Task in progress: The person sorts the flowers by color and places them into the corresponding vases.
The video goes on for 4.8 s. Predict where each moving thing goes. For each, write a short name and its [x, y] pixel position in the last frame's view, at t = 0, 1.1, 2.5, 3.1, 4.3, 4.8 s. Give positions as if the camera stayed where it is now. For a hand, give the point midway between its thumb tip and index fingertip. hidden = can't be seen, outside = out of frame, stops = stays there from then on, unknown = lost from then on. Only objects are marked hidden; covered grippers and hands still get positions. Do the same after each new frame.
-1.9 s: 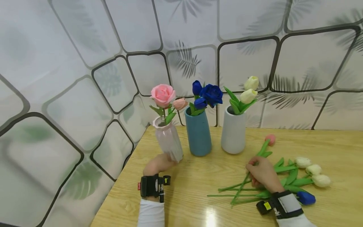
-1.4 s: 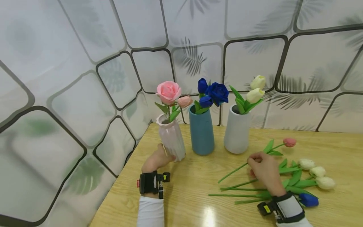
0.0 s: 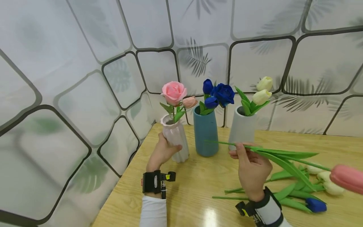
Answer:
pink tulip: [281, 157] [208, 124] [168, 115] stops
left hand: [174, 138] [174, 138] [175, 136] [174, 137] [180, 151] [180, 151]
right hand: [237, 143] [181, 120] [183, 146] [217, 168] [255, 183] [252, 182]

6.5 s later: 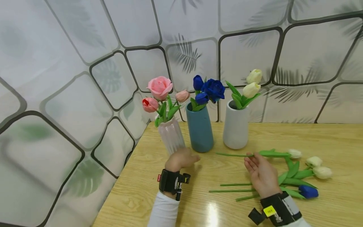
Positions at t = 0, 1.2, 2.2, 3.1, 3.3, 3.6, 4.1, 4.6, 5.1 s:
white tulip: [264, 154] [297, 143] [280, 140] [246, 88] [232, 99] [237, 100] stops
left hand: [196, 160] [230, 133] [231, 126] stops
right hand: [253, 151] [263, 137] [258, 122] [238, 98] [236, 102] [238, 103] [242, 104] [242, 116] [242, 138]

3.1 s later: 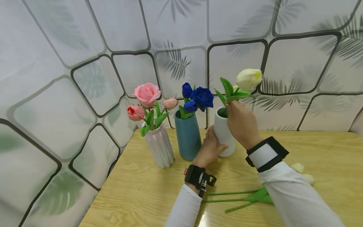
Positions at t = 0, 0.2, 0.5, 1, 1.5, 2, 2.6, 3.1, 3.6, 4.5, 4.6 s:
white tulip: [234, 96] [221, 106] [225, 107] stops
white tulip: [262, 191] [262, 191] [262, 191] [262, 191] [262, 191] [262, 191] [262, 191] [262, 191] [273, 184] [267, 176] [269, 176]
left hand: [220, 134] [220, 133] [220, 134] [220, 134] [220, 134] [220, 135] [218, 140] [215, 143] stops
right hand: [227, 105] [224, 110] [226, 110] [230, 111] [230, 124] [231, 146] [227, 179] [233, 192] [230, 182] [231, 162] [233, 164]

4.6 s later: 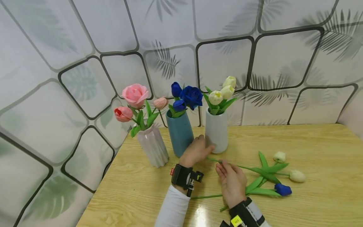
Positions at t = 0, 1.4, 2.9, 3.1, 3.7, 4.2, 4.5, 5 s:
white tulip: [259, 170] [271, 163] [266, 138] [273, 118] [249, 107] [236, 99] stops
left hand: [209, 142] [211, 135] [211, 131] stops
right hand: [225, 160] [238, 154] [239, 117] [244, 109] [229, 107] [224, 111] [228, 113] [227, 122]

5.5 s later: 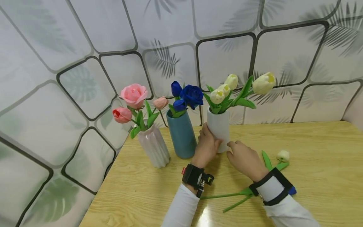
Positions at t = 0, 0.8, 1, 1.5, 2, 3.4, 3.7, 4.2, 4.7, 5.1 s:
blue tulip: [246, 192] [246, 192] [247, 192] [254, 178] [254, 176] [241, 159] [242, 159] [238, 157] [250, 148] [264, 136]
right hand: [228, 148] [227, 193] [227, 192] [226, 183] [226, 179] [235, 159] [239, 157] [235, 155] [250, 143] [256, 138]

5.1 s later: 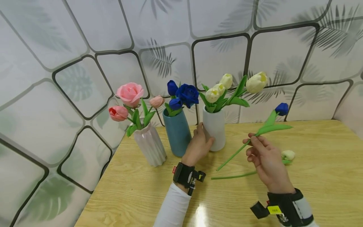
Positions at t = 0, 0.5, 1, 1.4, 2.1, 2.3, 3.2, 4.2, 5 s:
blue tulip: [257, 134] [273, 130] [270, 142] [273, 144] [268, 149] [262, 147] [211, 115] [178, 99] [176, 106]
left hand: [207, 129] [207, 130] [206, 131] [201, 134] [176, 140] [173, 135] [172, 132] stops
right hand: [250, 136] [251, 136] [246, 137] [247, 136] [237, 139] [230, 139] [190, 115] [179, 112] [189, 137]

